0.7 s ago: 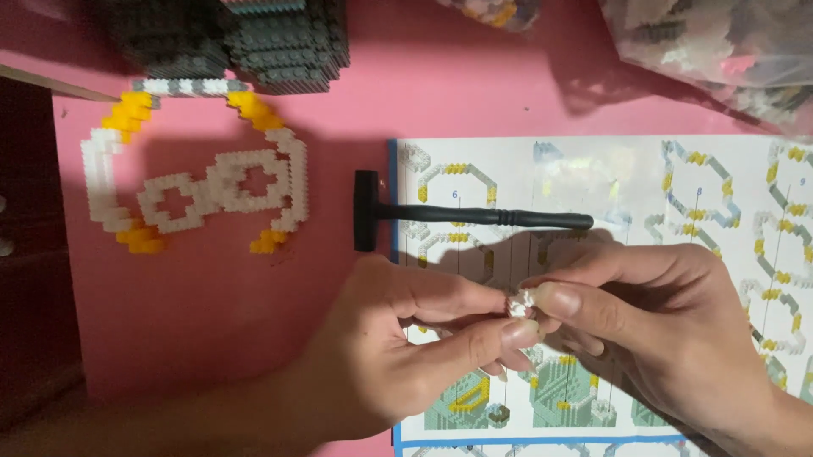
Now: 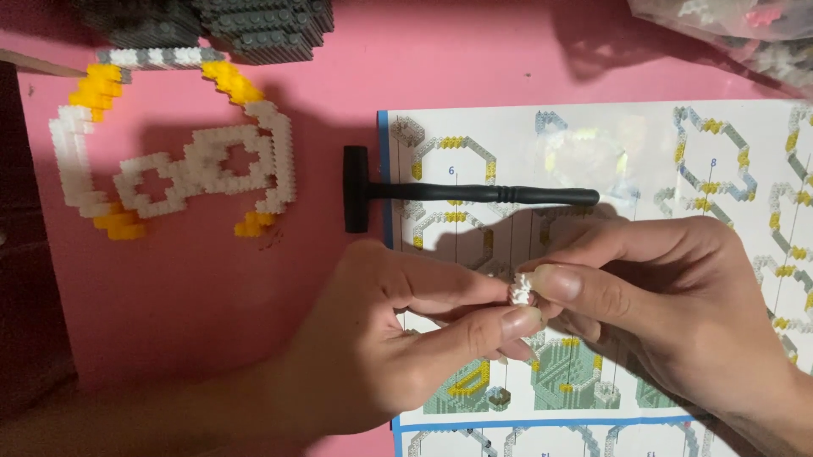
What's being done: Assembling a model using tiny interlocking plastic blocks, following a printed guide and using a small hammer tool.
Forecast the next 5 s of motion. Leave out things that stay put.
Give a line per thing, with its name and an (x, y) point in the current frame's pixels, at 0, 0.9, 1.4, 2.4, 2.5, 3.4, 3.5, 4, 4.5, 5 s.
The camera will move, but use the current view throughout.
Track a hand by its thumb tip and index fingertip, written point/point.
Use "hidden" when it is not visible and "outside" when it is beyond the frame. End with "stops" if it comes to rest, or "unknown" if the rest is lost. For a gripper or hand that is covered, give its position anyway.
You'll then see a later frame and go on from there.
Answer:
small white block piece: (521, 289) (516, 289) (510, 290) (506, 298) (506, 296) (511, 307) (509, 302) (504, 291) stops
left hand: (533, 320)/(524, 350) (523, 321)/(533, 321) (515, 313)/(532, 310) (514, 326)/(538, 289) (516, 329)/(540, 291) (529, 342)/(542, 316) (528, 345)/(539, 333) (534, 333)/(553, 292) (521, 325)/(538, 290) (538, 334)/(554, 291)
right hand: (548, 282)/(539, 281) (542, 287)/(524, 280) (531, 294)/(527, 297) (531, 297)/(523, 298) (532, 297)/(521, 294) (538, 296)/(524, 294) (533, 297)/(524, 294) (522, 295)/(517, 292) stops

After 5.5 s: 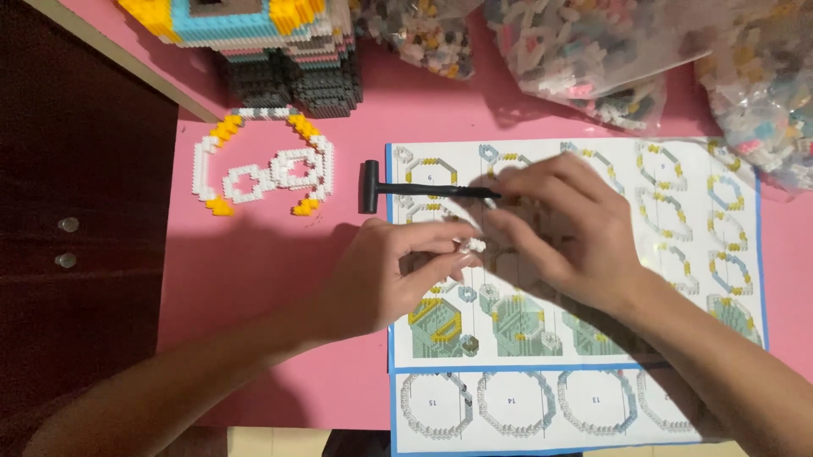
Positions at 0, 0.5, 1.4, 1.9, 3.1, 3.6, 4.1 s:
small black hammer: (429, 190) (447, 184) (513, 141) (538, 170) (528, 183) (552, 168) (552, 133)
small white block piece: (471, 245) (465, 251) (443, 207) (433, 197) (432, 196) (433, 194) (453, 200)
left hand: (465, 263)/(474, 238) (441, 249)/(458, 252) (419, 193)/(407, 222) (409, 171)/(395, 211) (382, 177)/(386, 222) (390, 174)/(387, 220) (434, 197)/(431, 201)
right hand: (491, 211)/(490, 183) (511, 204)/(504, 168) (602, 161)/(615, 211) (627, 161)/(641, 210) (627, 185)/(635, 206) (632, 168)/(637, 210) (640, 150)/(630, 196)

